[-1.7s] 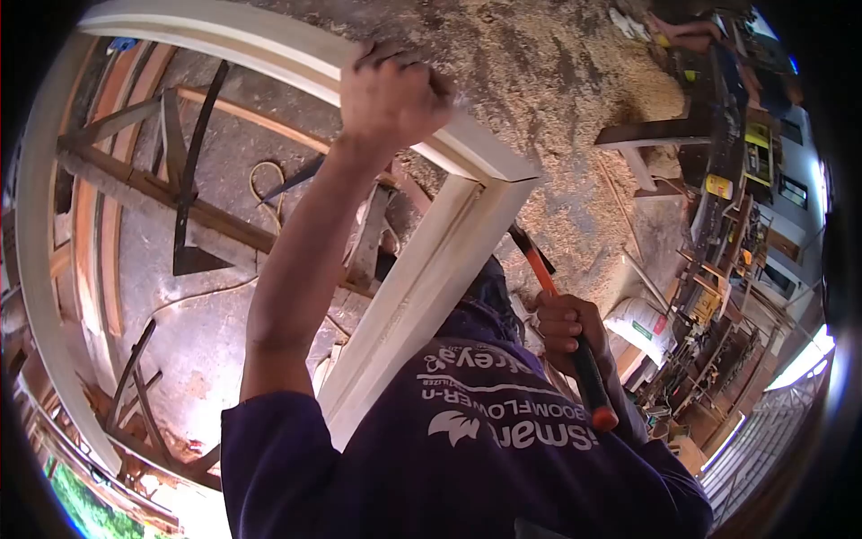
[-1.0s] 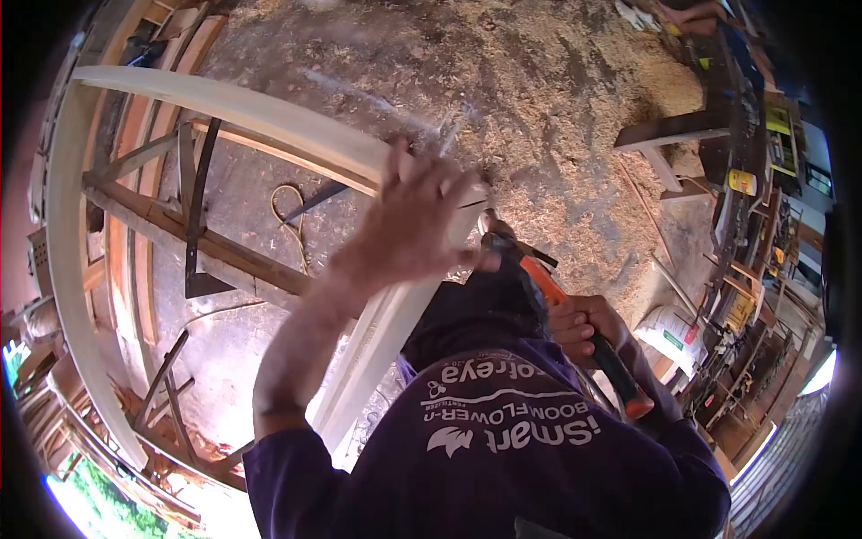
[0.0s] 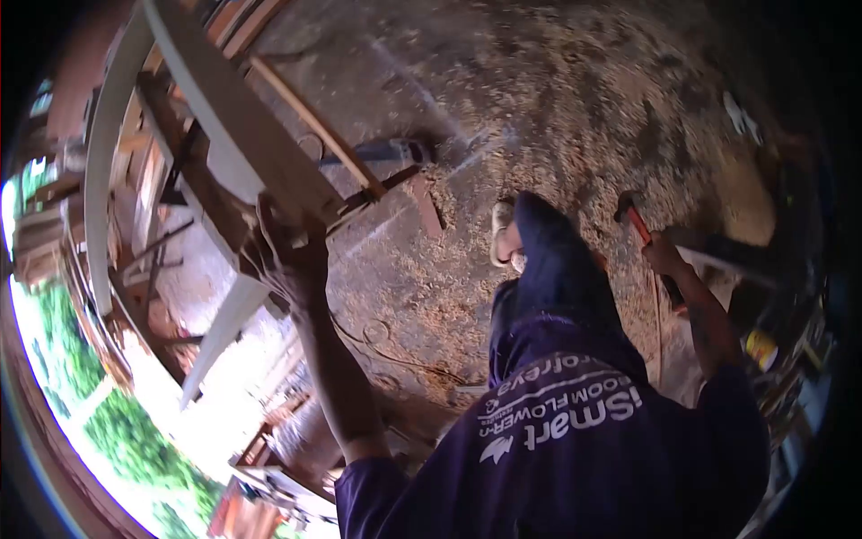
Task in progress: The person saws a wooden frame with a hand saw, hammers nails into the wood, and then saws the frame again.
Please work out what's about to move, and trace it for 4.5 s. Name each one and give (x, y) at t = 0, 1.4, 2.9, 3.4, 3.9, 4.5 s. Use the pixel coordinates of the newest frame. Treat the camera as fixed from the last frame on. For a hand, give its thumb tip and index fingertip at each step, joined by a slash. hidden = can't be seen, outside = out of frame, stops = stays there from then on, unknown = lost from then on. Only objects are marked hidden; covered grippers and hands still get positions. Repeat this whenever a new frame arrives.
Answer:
claw hammer with orange and black handle: (645, 239) (461, 134) stops
hand saw: (377, 151) (377, 152) (416, 173) (345, 195) (361, 196) (367, 195)
left hand: (307, 216)/(263, 196) (252, 285)/(214, 256) (249, 239)/(229, 238) (273, 219)/(245, 210) (283, 222)/(251, 214) (294, 215)/(259, 208)
right hand: (645, 249)/(649, 243) (434, 156)/(421, 156) (446, 191)/(449, 185) (388, 204)/(389, 195) (391, 205)/(388, 195) (417, 206)/(419, 196)

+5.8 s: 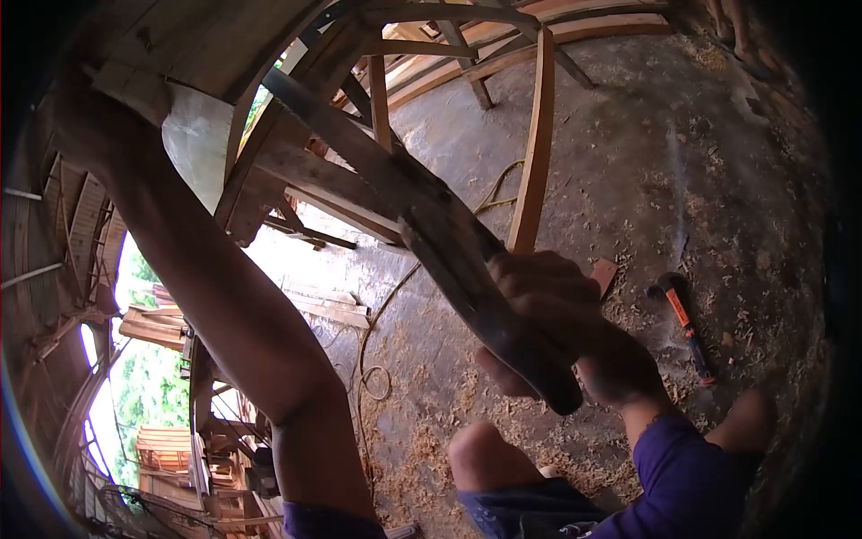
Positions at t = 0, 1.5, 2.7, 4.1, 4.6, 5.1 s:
hand saw: (411, 202) (463, 262) (371, 196) (520, 381) (519, 441) (525, 428)
right hand: (481, 384)/(504, 329) (493, 387)/(513, 374) (428, 351)/(441, 309) outside outside outside

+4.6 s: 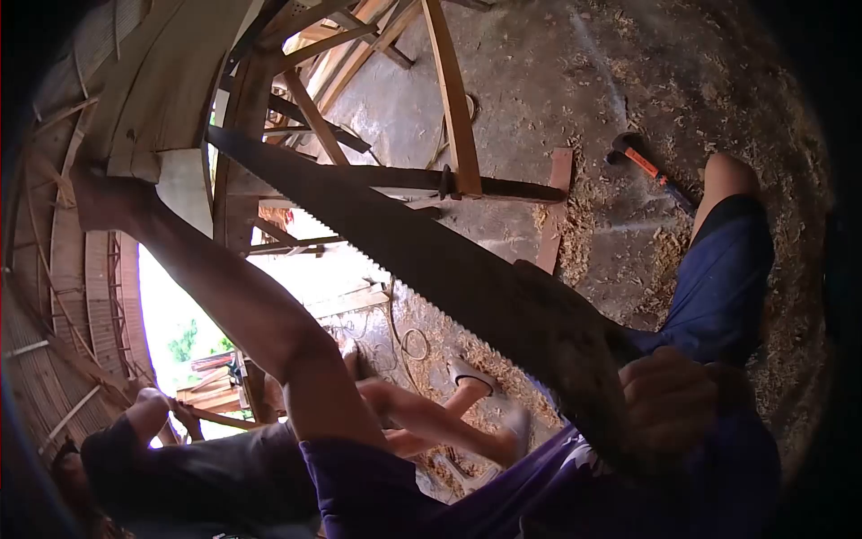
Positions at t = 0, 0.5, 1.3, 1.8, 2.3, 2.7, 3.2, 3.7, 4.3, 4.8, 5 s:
hand saw: (465, 283) (469, 275) (367, 223) (458, 269) (482, 284) (402, 230) (291, 220) (296, 233) (283, 217) (332, 298) (411, 291)
left hand: (91, 156)/(93, 139) (90, 153)/(105, 140) (89, 157)/(109, 150) (86, 158)/(106, 143) (95, 151)/(104, 141) (92, 155)/(115, 153) (85, 154)/(108, 149) stops
right hand: (601, 428)/(601, 418) (576, 409)/(587, 399) (494, 368)/(496, 354) (598, 455)/(589, 438) (641, 489)/(628, 475) (508, 376)/(502, 346) (408, 335)/(389, 302) (386, 354)/(383, 318) (409, 345)/(372, 306) (503, 474)/(514, 445) (550, 497)/(572, 464)

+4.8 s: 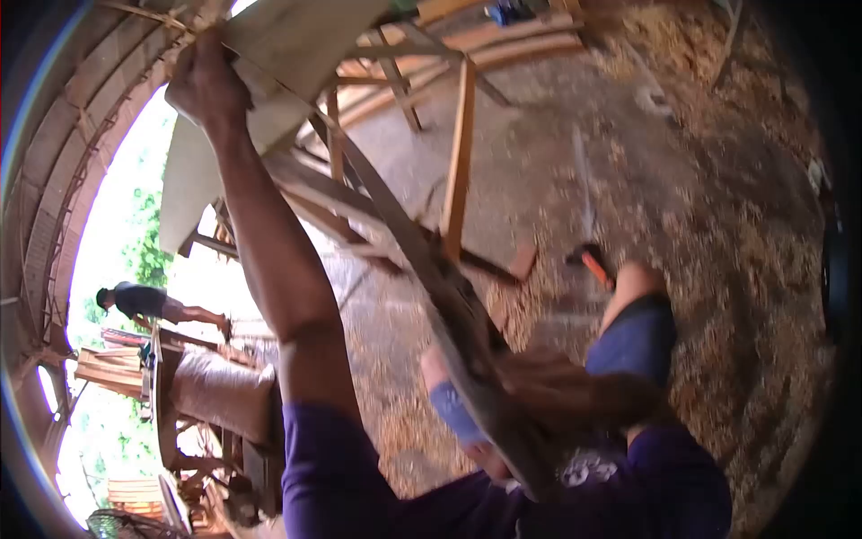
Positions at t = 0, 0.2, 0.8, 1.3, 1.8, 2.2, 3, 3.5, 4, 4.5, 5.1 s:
hand saw: (418, 256) (475, 270) (364, 159) (360, 153) (351, 147) (425, 218) (390, 175) (403, 183) (477, 269) (404, 206) (253, 175)
left hand: (219, 28)/(227, 35) (216, 32)/(224, 39) (214, 27)/(225, 35) (214, 26)/(226, 37) (220, 31)/(228, 36) (216, 31)/(222, 35) (200, 51)/(211, 41) (233, 23)/(213, 33) (229, 22)/(216, 46) (227, 21)/(211, 47) (239, 18)/(221, 46)
right hand: (527, 417)/(538, 388) (551, 455)/(566, 426) (422, 266)/(422, 235) (406, 258)/(409, 227) (378, 235)/(377, 205) (509, 395)/(508, 361) (433, 300)/(431, 259) (426, 276)/(420, 219) (571, 457)/(590, 438) (456, 337)/(450, 286) (356, 268)/(315, 194)

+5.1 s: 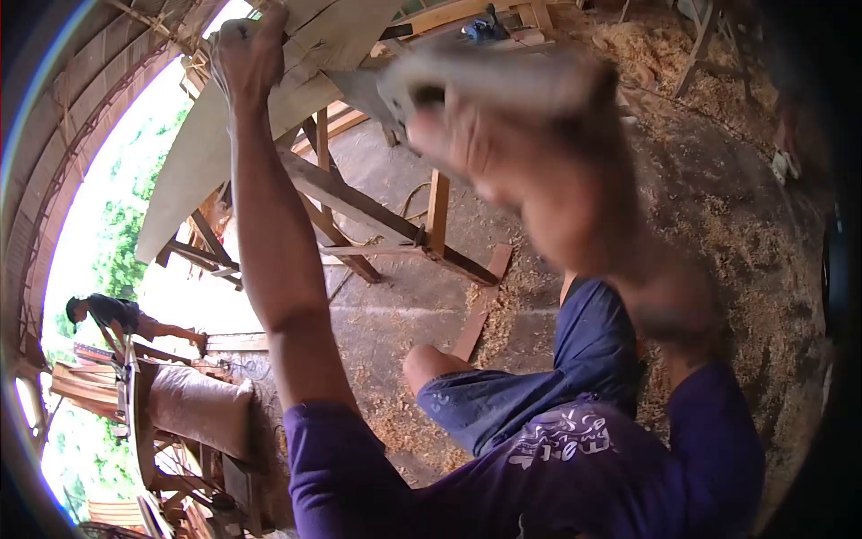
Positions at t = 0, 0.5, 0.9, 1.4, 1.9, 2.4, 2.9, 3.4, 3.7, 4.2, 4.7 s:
hand saw: (377, 94) (492, 234) (367, 111) (505, 236) (393, 114) (549, 290) (683, 195) (533, 210) (518, 213) (509, 213) (509, 213)
left hand: (281, 8)/(251, 33) (273, 6)/(247, 32) (271, 12)/(249, 27) (307, 2)/(275, 26) (276, 13)/(251, 33) (275, 8)/(254, 30) (266, 8)/(251, 21) (239, 25)/(242, 29) (227, 28)/(235, 29) (242, 19)/(249, 22) (236, 19)/(258, 29)
right hand: (448, 163)/(418, 117) (589, 392)/(606, 371) (414, 171)/(417, 147) (610, 404)/(619, 382) (473, 202)/(483, 170) (735, 436)/(743, 424) (740, 338)/(737, 331) (603, 230)/(601, 237) (578, 215)/(579, 222) (564, 252)/(577, 244) (567, 285)/(571, 276)

